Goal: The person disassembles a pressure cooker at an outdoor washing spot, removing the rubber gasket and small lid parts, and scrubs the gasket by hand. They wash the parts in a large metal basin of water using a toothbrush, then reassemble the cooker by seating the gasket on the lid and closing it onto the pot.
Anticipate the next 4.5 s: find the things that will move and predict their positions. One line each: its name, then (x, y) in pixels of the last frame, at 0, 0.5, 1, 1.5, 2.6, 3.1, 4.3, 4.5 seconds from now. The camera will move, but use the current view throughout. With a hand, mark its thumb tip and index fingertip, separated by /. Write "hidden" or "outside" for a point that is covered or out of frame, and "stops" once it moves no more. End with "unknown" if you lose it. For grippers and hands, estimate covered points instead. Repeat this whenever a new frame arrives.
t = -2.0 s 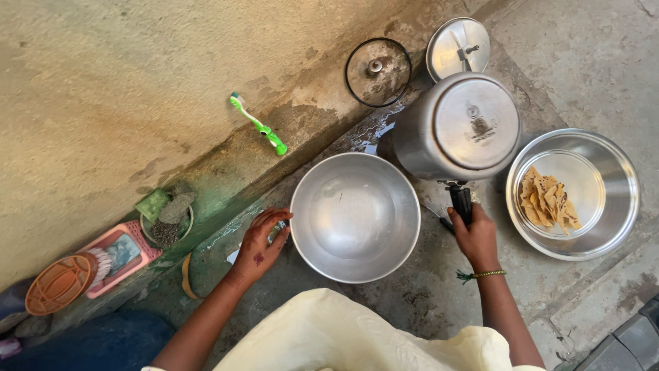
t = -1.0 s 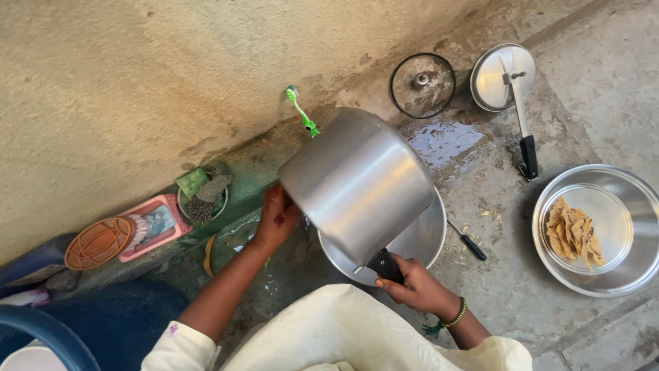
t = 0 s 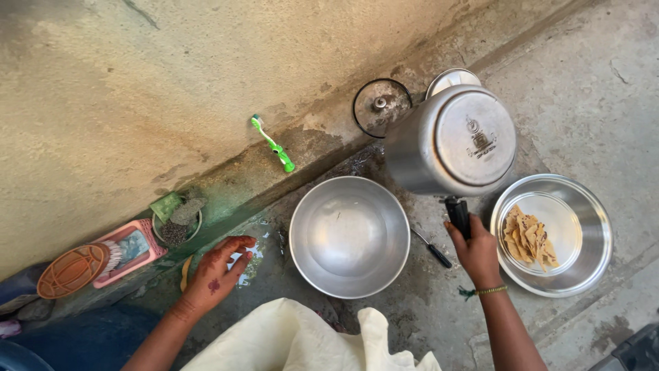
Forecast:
steel pressure cooker pot with black handle: (453, 141) (443, 138) (435, 132) stops
steel pressure cooker lid with long handle: (454, 80) (454, 80) (454, 80) (454, 80) (454, 80) (469, 88) (479, 63) (371, 115)
left hand: (249, 257)/(252, 243) (248, 260)/(250, 244) (249, 262)/(251, 247) (252, 262)/(255, 248) (247, 262)/(250, 248) (250, 264)/(252, 250) (275, 251)/(278, 234) (298, 244)/(297, 224)
right hand: (447, 224)/(463, 215) (435, 206)/(449, 201) (431, 197)/(444, 191) (431, 194)/(443, 188) (470, 186)/(476, 174) (484, 159)/(490, 142) (475, 168)/(492, 155) (407, 209)/(417, 190)

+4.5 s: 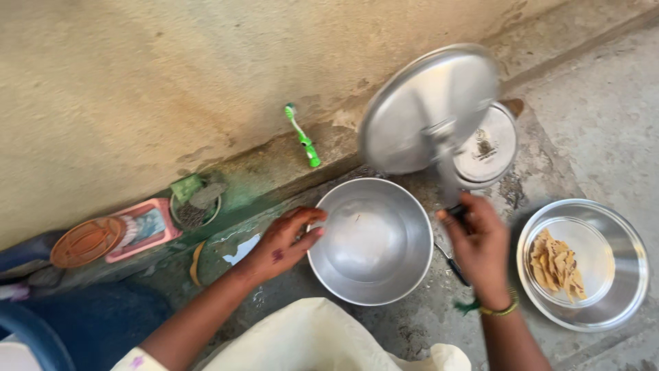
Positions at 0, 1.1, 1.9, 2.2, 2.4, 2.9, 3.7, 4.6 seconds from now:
steel pressure cooker lid with long handle: (430, 111) (279, 190) (290, 183) (288, 184) (292, 188) (281, 196) (307, 197) (291, 174)
left hand: (321, 235)/(323, 214) (284, 237)/(278, 220) (294, 233)/(292, 220) (294, 234)/(291, 217) (294, 236)/(288, 218) (293, 240)/(287, 225) (305, 243)/(301, 223) (296, 223)/(296, 209)
right hand: (439, 216)/(453, 198) (374, 232)/(388, 218) (351, 235)/(357, 239) (372, 235)/(382, 225) (382, 217)/(377, 222) (306, 190)/(295, 171) (339, 189)/(328, 170) (385, 224)/(393, 218)

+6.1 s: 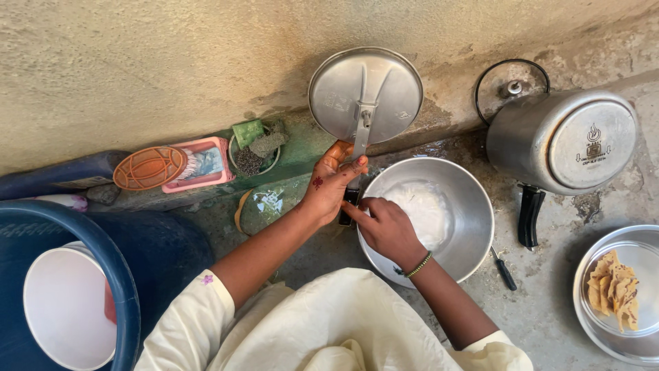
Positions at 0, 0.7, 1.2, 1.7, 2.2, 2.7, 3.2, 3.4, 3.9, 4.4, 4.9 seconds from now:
steel pressure cooker pot with black handle: (562, 141) (562, 141) (562, 141) (562, 141) (562, 141) (562, 141) (562, 141) (562, 141) (562, 141) (562, 141) (546, 141)
steel pressure cooker lid with long handle: (366, 98) (365, 108) (364, 163) (357, 171) (356, 169) (371, 169) (369, 135) (373, 139) (484, 158) (481, 104) (443, 101)
left hand: (366, 161)/(362, 147) (363, 168)/(361, 164) (331, 170)/(361, 208) (335, 183)/(337, 222) (334, 183)/(332, 220) (350, 184)/(348, 206) (370, 186)/(381, 190) (387, 200)/(394, 178) (389, 228)/(396, 210) (482, 183)/(488, 184) (448, 168)/(454, 178)
right hand: (364, 222)/(348, 206) (390, 220)/(386, 206) (441, 217)/(443, 215) (410, 175)/(394, 167) (436, 218)/(440, 216) (361, 227)/(368, 205) (355, 231)/(378, 194) (373, 225)/(386, 199) (485, 234)/(488, 225) (483, 222)/(485, 209) (513, 202)/(538, 202)

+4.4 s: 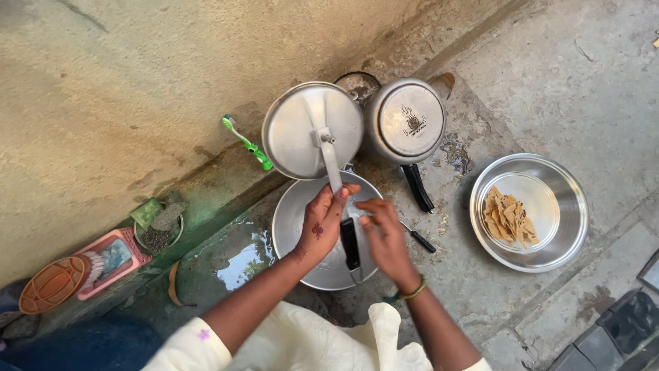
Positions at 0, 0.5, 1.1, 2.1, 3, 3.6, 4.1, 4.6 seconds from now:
steel pressure cooker pot with black handle: (406, 122) (406, 126) (430, 115) (456, 168) (475, 170) (451, 169) (458, 164) (457, 164)
steel pressure cooker lid with long handle: (313, 132) (290, 139) (290, 147) (355, 173) (443, 170) (468, 164) (461, 163) (460, 163)
left hand: (344, 192)/(352, 190) (320, 189)/(330, 194) (315, 191)/(329, 201) (376, 215)/(385, 220) (450, 228)/(456, 227) (422, 251)/(413, 226) (399, 228)/(396, 205) (397, 228)/(395, 204)
right hand: (367, 220)/(364, 209) (408, 183)/(426, 175) (411, 185)/(421, 180) (444, 219)/(423, 226) (449, 254)/(446, 248) (479, 233)/(491, 227) (490, 232)/(498, 221) (467, 236)/(474, 231)

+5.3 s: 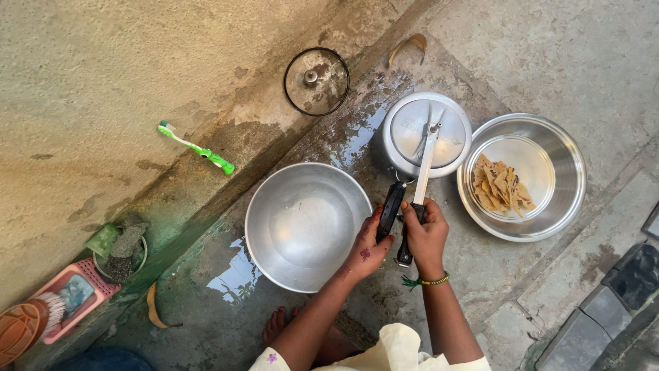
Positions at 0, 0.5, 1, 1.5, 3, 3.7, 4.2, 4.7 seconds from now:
steel pressure cooker pot with black handle: (422, 138) (423, 139) (419, 136) (425, 145) (400, 163) stops
steel pressure cooker lid with long handle: (428, 134) (430, 134) (424, 133) (424, 141) (257, 159) (273, 157) (293, 164) (307, 174)
black rubber gasket ring: (316, 81) (316, 81) (316, 81) (316, 81) (314, 87) (260, 136) (270, 206) (295, 177)
left hand: (391, 237)/(380, 206) (389, 240)/(381, 205) (380, 236)/(375, 201) (357, 221)/(356, 193) (277, 217)/(270, 197) (277, 218)/(274, 198) (272, 230)/(276, 208) (283, 228)/(287, 209)
right hand: (405, 204)/(408, 203) (409, 206)/(412, 206) (400, 199)/(403, 202) (435, 201)/(436, 204) (340, 100)/(337, 107) (272, 144)/(267, 130) (287, 193)/(278, 184) (317, 143)/(310, 131)

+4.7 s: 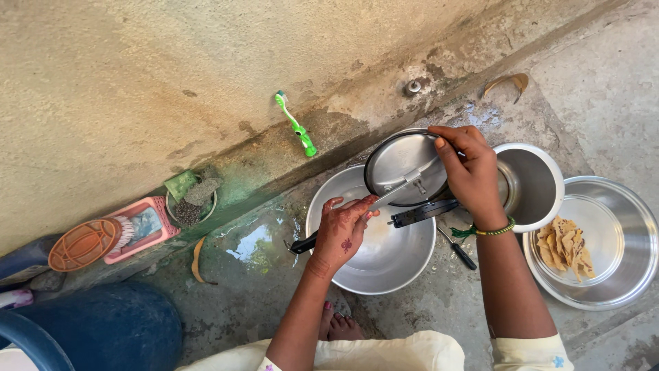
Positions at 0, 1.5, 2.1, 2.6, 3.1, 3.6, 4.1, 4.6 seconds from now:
steel pressure cooker lid with long handle: (409, 169) (385, 157) (382, 154) (380, 155) (367, 152) (383, 156) (379, 159) (388, 157)
black rubber gasket ring: (411, 168) (385, 156) (382, 153) (380, 154) (367, 151) (384, 156) (380, 158) (389, 158)
left hand: (368, 213)/(377, 197) (365, 206)/(363, 190) (372, 206)/(370, 191) (383, 209)/(381, 194) (383, 208)/(382, 195) (391, 204)/(377, 197) (377, 201)/(373, 192) (354, 190)/(369, 184)
right hand: (438, 142)/(434, 129) (423, 181)/(422, 158) (412, 186)/(413, 171) (400, 195)/(397, 190) (401, 231)/(388, 222) (395, 238)/(394, 234) (395, 241)/(394, 240) (399, 246)/(400, 245)

